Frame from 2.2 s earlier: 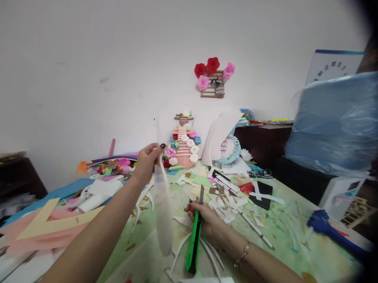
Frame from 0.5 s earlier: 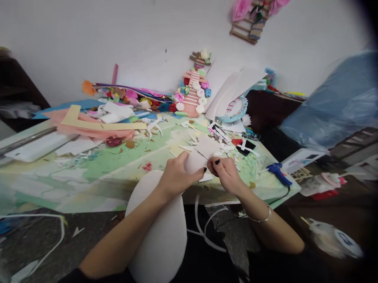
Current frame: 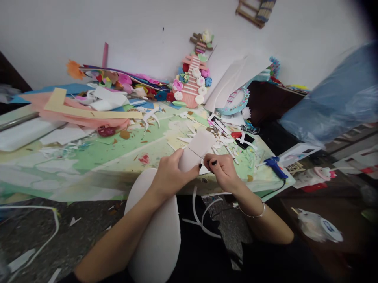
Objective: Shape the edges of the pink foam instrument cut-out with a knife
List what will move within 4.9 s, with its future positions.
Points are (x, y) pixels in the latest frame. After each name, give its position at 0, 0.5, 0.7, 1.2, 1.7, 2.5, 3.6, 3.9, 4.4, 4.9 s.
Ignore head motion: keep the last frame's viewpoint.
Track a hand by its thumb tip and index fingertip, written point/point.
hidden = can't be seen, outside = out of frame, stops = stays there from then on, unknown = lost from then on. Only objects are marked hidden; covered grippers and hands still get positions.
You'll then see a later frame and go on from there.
pale pink foam instrument cut-out: (158, 226) (160, 223) (160, 223) (164, 215) (164, 213) (164, 212) (162, 211) (163, 210) (164, 210) (166, 210)
left hand: (197, 165)/(188, 165) (198, 166)/(190, 165) (197, 166)/(188, 165) (202, 156)/(200, 157) (203, 157)/(205, 158) (201, 158)/(202, 159) (201, 158)/(202, 160) (201, 159)/(201, 161) (203, 158)/(203, 161) (205, 159)/(204, 161)

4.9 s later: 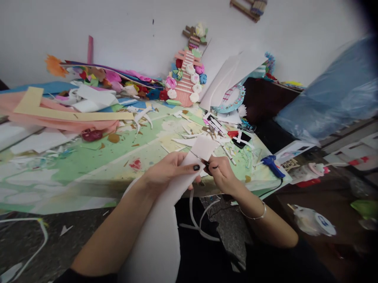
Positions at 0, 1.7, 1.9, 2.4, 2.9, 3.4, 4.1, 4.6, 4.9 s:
pale pink foam instrument cut-out: (158, 228) (132, 194) (133, 231) outside outside (129, 282) (128, 282) (123, 282) (95, 234)
green utility knife: (209, 164) (206, 116) (214, 106) hidden hidden (197, 213) hidden (198, 159) (204, 141)
left hand: (201, 166)/(201, 167) (164, 123)/(167, 122) (169, 137)/(176, 127) (176, 179)/(164, 176) (180, 182)/(168, 181) (176, 185)/(167, 184) (180, 182)/(165, 185) (164, 184)/(155, 187) (145, 145)/(126, 139)
right hand: (210, 162)/(208, 173) (174, 99)/(174, 98) (173, 96)/(173, 95) (198, 171)/(200, 179) (184, 186)/(196, 190) (184, 185)/(195, 188) (181, 186)/(193, 196) (192, 152)/(196, 164) (200, 146)/(202, 142)

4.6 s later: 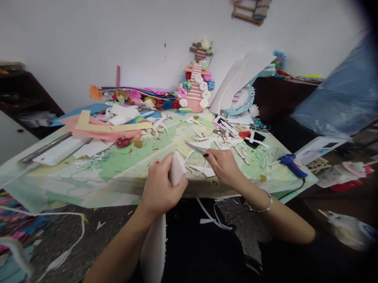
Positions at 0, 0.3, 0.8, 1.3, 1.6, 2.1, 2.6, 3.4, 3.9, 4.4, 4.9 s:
pale pink foam instrument cut-out: (156, 240) (136, 206) (157, 139) (168, 131) (174, 126) (177, 122) (179, 123) (181, 123) stops
green utility knife: (207, 154) (213, 143) (203, 126) stops
gold-handled scissors: hidden hidden hidden hidden (223, 129) (211, 123) (212, 122) (212, 121) (212, 121) (214, 123) (212, 125)
left hand: (181, 176)/(174, 177) (165, 145)/(152, 141) (196, 114)/(179, 103) (199, 114)/(193, 108) (201, 111)/(194, 108) (202, 109)/(197, 110) (204, 112)/(201, 112) stops
right hand: (203, 151)/(207, 162) (211, 147)/(213, 144) (210, 128)/(212, 125) unknown

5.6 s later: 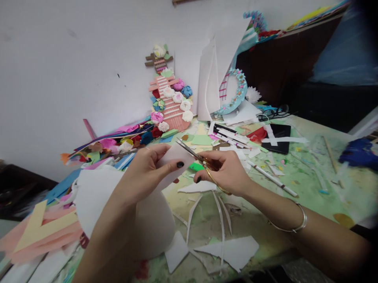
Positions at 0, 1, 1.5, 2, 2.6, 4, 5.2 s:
pale pink foam instrument cut-out: (139, 214) (135, 206) (69, 114) (139, 97) (91, 150) (97, 151) (112, 143)
gold-handled scissors: (204, 163) (204, 161) (200, 172) (210, 162) (191, 187) (192, 181) (188, 189)
left hand: (185, 162)/(181, 162) (149, 143)/(148, 138) (134, 153)/(132, 160) (181, 171)/(179, 170) (160, 184)/(153, 179) (156, 183)/(151, 180) (167, 190)/(162, 182)
right hand: (189, 176)/(193, 165) (191, 165)/(195, 167) (189, 176)/(192, 176) (197, 168)/(198, 166) (185, 196)/(191, 190) (191, 185)/(190, 179) (178, 207)/(194, 197)

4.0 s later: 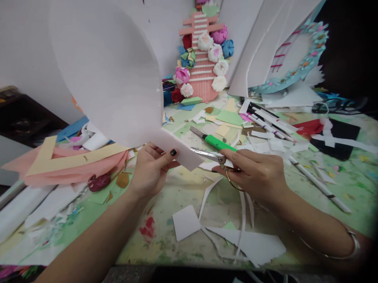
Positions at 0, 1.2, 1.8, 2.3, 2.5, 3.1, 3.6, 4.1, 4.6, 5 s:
pale pink foam instrument cut-out: (112, 79) (133, 76) (137, 76) (148, 81) (151, 83) (154, 85) (145, 109) (131, 113) (136, 113) (141, 130)
gold-handled scissors: (223, 160) (219, 167) (219, 167) (220, 165) (218, 170) (220, 171) (220, 163) (219, 163) (219, 161) (222, 161)
left hand: (181, 149)/(173, 144) (192, 161)/(185, 150) (193, 162)/(189, 153) (195, 165)/(190, 156) (197, 166)/(190, 159) (201, 168)/(194, 161) (190, 154)/(183, 148) (189, 154)/(184, 147) (189, 154)/(184, 145) (183, 148)/(179, 144)
right hand: (220, 163)/(220, 156) (207, 185)/(220, 177) (204, 185)/(223, 181) (203, 178)/(220, 176) (201, 183)/(223, 182) (202, 181)/(224, 184) (206, 174)/(221, 170) (207, 173)/(221, 165) (207, 173)/(222, 166) (208, 169)/(220, 163)

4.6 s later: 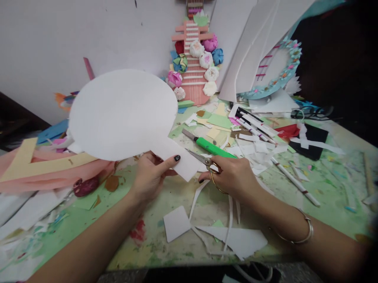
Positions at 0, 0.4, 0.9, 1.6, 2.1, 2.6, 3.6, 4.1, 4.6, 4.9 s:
pale pink foam instrument cut-out: (127, 116) (132, 133) (131, 135) (169, 111) (191, 176) (203, 123) (196, 88) (195, 79) (190, 80) (185, 82)
gold-handled scissors: (209, 163) (211, 162) (211, 160) (250, 128) hidden hidden (251, 137) stops
left hand: (180, 156)/(175, 148) (174, 150)/(171, 147) (174, 150)/(170, 147) (156, 165)/(160, 153) (154, 161)/(146, 168) (142, 132)/(140, 124) unknown
right hand: (197, 174)/(212, 167) (198, 171)/(210, 164) (206, 165)/(210, 162) (251, 134)/(249, 131) (233, 133)/(226, 133) (230, 136)/(229, 130) (226, 133)/(222, 139) (227, 132)/(222, 139) (231, 130)/(227, 135) (242, 126)/(238, 123)

